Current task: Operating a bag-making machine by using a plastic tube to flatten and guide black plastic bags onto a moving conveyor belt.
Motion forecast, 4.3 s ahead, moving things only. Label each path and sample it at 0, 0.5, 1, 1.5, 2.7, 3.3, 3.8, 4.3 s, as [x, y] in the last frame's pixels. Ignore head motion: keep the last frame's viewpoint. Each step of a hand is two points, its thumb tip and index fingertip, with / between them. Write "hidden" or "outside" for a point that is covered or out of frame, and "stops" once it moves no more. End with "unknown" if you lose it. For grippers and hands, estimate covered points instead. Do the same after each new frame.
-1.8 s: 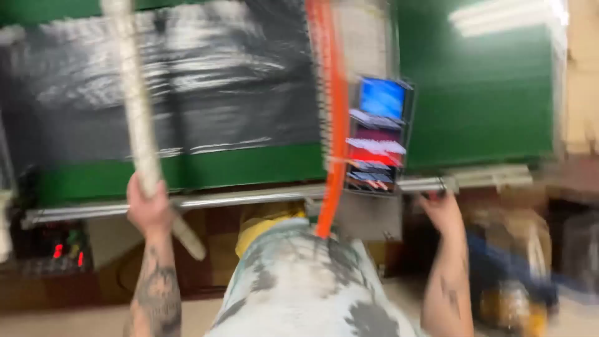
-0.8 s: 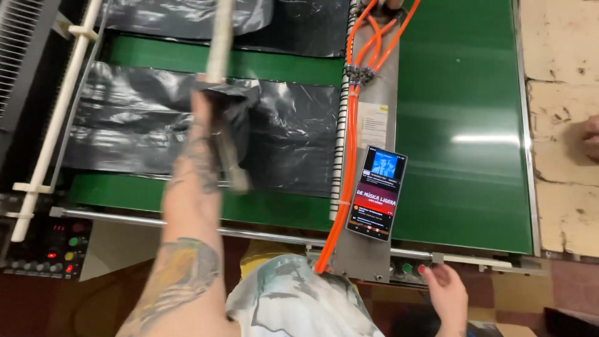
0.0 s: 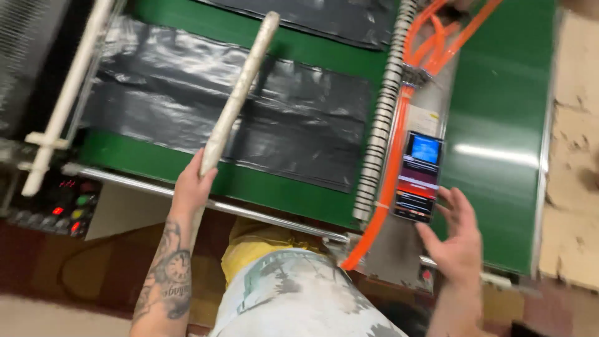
long white plastic tube: [226, 126] [149, 114] [141, 124] [151, 124] [169, 120] [103, 61] [312, 63] [215, 84]
left hand: [214, 169]/[206, 145] [167, 171]/[143, 156] [160, 173]/[135, 160] [161, 173]/[137, 158] [168, 170]/[150, 153] [127, 98]/[96, 78] [315, 77]/[306, 66] [222, 107]/[214, 86]
right hand: [420, 227]/[453, 191] [312, 246]/[302, 202] [261, 213]/[269, 188] [250, 220]/[257, 192] [252, 223]/[260, 199] [255, 217]/[261, 191] [268, 215]/[274, 209] [270, 208]/[280, 206]

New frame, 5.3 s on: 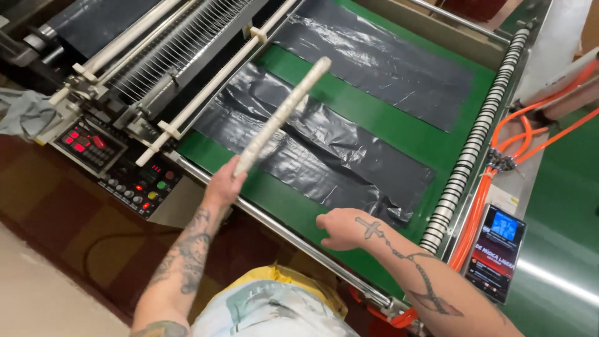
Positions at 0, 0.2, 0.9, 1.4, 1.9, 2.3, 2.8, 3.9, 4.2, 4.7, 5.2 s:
long white plastic tube: [265, 137] [248, 85] [417, 163] [280, 137] [253, 65] [385, 147] [346, 142] [385, 147] [389, 148] [271, 128] [287, 68]
left hand: [246, 175]/[240, 157] [239, 130]/[229, 111] [420, 159]/[415, 152] [261, 183]/[254, 161] [245, 109]/[234, 87] [387, 154]/[383, 143] [340, 160]/[339, 145] [387, 156]/[379, 140] [384, 155]/[385, 151] [254, 175]/[242, 154] [284, 99]/[274, 81]
right hand: [325, 244]/[322, 231] [326, 244]/[322, 232] [337, 248]/[327, 259] [332, 245]/[340, 248] [332, 245]/[339, 247] [331, 244]/[333, 248] [338, 252]/[346, 257] [331, 246]/[335, 243] [331, 255]/[332, 251] [331, 248]/[341, 249] [341, 244]/[346, 249]

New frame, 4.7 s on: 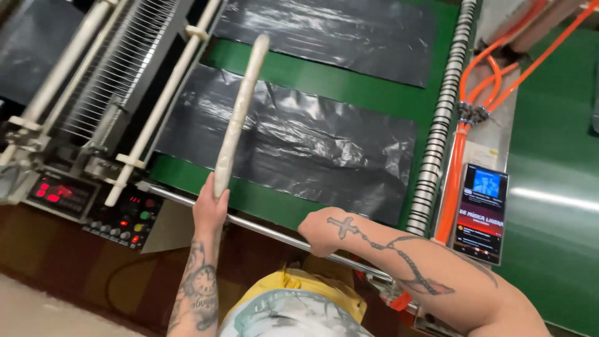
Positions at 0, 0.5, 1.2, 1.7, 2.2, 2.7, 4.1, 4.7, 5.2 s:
long white plastic tube: [232, 140] [232, 74] [326, 124] [210, 130] [295, 78] [344, 124] [383, 119] [198, 139] [194, 78]
left hand: [228, 192]/[212, 174] [238, 106]/[223, 91] [314, 150]/[317, 132] [211, 183]/[192, 167] [290, 111]/[289, 103] [342, 130]/[346, 127] [379, 129]/[377, 122] [203, 185]/[184, 169] [204, 104]/[185, 90]
right hand: [316, 247]/[326, 246] [321, 245]/[326, 249] [321, 257]/[328, 253] [323, 257]/[326, 252] [321, 249]/[329, 249] [325, 248]/[328, 250] [305, 230]/[308, 235] [309, 244]/[321, 242] [306, 239]/[315, 239]

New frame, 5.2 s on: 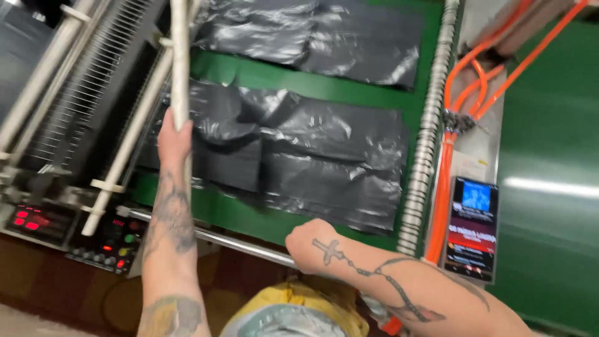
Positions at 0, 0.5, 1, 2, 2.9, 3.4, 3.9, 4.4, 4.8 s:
long white plastic tube: [181, 98] [374, 120] [184, 157] [369, 114] [261, 104] [290, 106] [323, 123] [175, 156] [175, 75]
left hand: [193, 124]/[172, 111] [375, 121]/[370, 113] [201, 199]/[179, 182] [369, 120]/[360, 110] [258, 109]/[248, 100] [292, 119]/[278, 105] [315, 130]/[319, 123] [190, 202]/[170, 188] [184, 106]/[164, 90]
right hand: [303, 258]/[313, 258] [311, 257]/[314, 261] [311, 253]/[321, 257] [301, 261]/[309, 258] [293, 268]/[299, 258] [289, 259]/[295, 255] [308, 268]/[315, 273] [309, 266]/[321, 268] [303, 266]/[311, 269]

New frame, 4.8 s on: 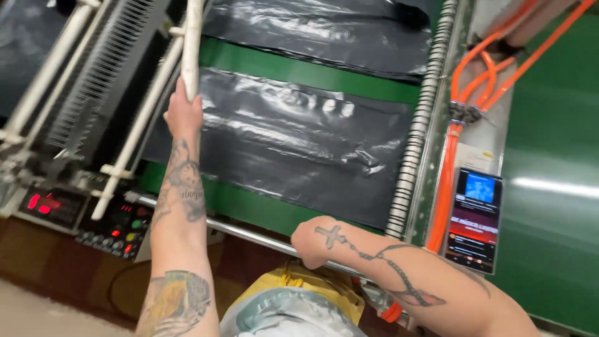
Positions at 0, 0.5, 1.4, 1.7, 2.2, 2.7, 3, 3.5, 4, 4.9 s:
long white plastic tube: [191, 66] [233, 111] [225, 151] [224, 158] [197, 70] [368, 107] [296, 129] [224, 148] [201, 144] [376, 113]
left hand: [199, 96]/[181, 79] [233, 139]/[219, 118] [223, 201]/[209, 183] [223, 201]/[209, 184] [208, 94]/[189, 77] [364, 116]/[365, 105] [285, 155]/[286, 136] [225, 206]/[210, 190] [203, 180]/[190, 165] [374, 124]/[372, 115]
right hand: [312, 252]/[320, 255] [315, 248]/[321, 254] [311, 249]/[312, 242] [309, 251]/[311, 242] [306, 251]/[311, 246] [319, 252]/[321, 258] [319, 249]/[324, 256] [304, 264]/[316, 258] [304, 262]/[312, 250] [312, 254]/[319, 260]

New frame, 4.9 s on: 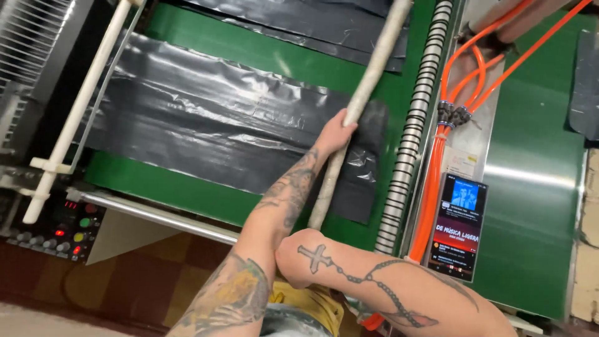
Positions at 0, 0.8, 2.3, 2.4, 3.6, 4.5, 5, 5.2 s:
long white plastic tube: [355, 109] [159, 126] [167, 134] [123, 110] [233, 135] [278, 79] [290, 116] [231, 143]
left hand: [352, 121]/[350, 111] [166, 183]/[143, 163] [174, 193]/[153, 173] [151, 164]/[121, 144] [214, 190]/[204, 161] [278, 100]/[272, 82] [277, 136]/[281, 113] [205, 203]/[197, 175]
right hand: [289, 273]/[296, 278] [282, 275]/[300, 272] [279, 285]/[298, 281] [278, 280]/[298, 278] [287, 272]/[299, 275] [279, 269]/[284, 266] [286, 272]/[297, 276] [283, 278]/[298, 280]

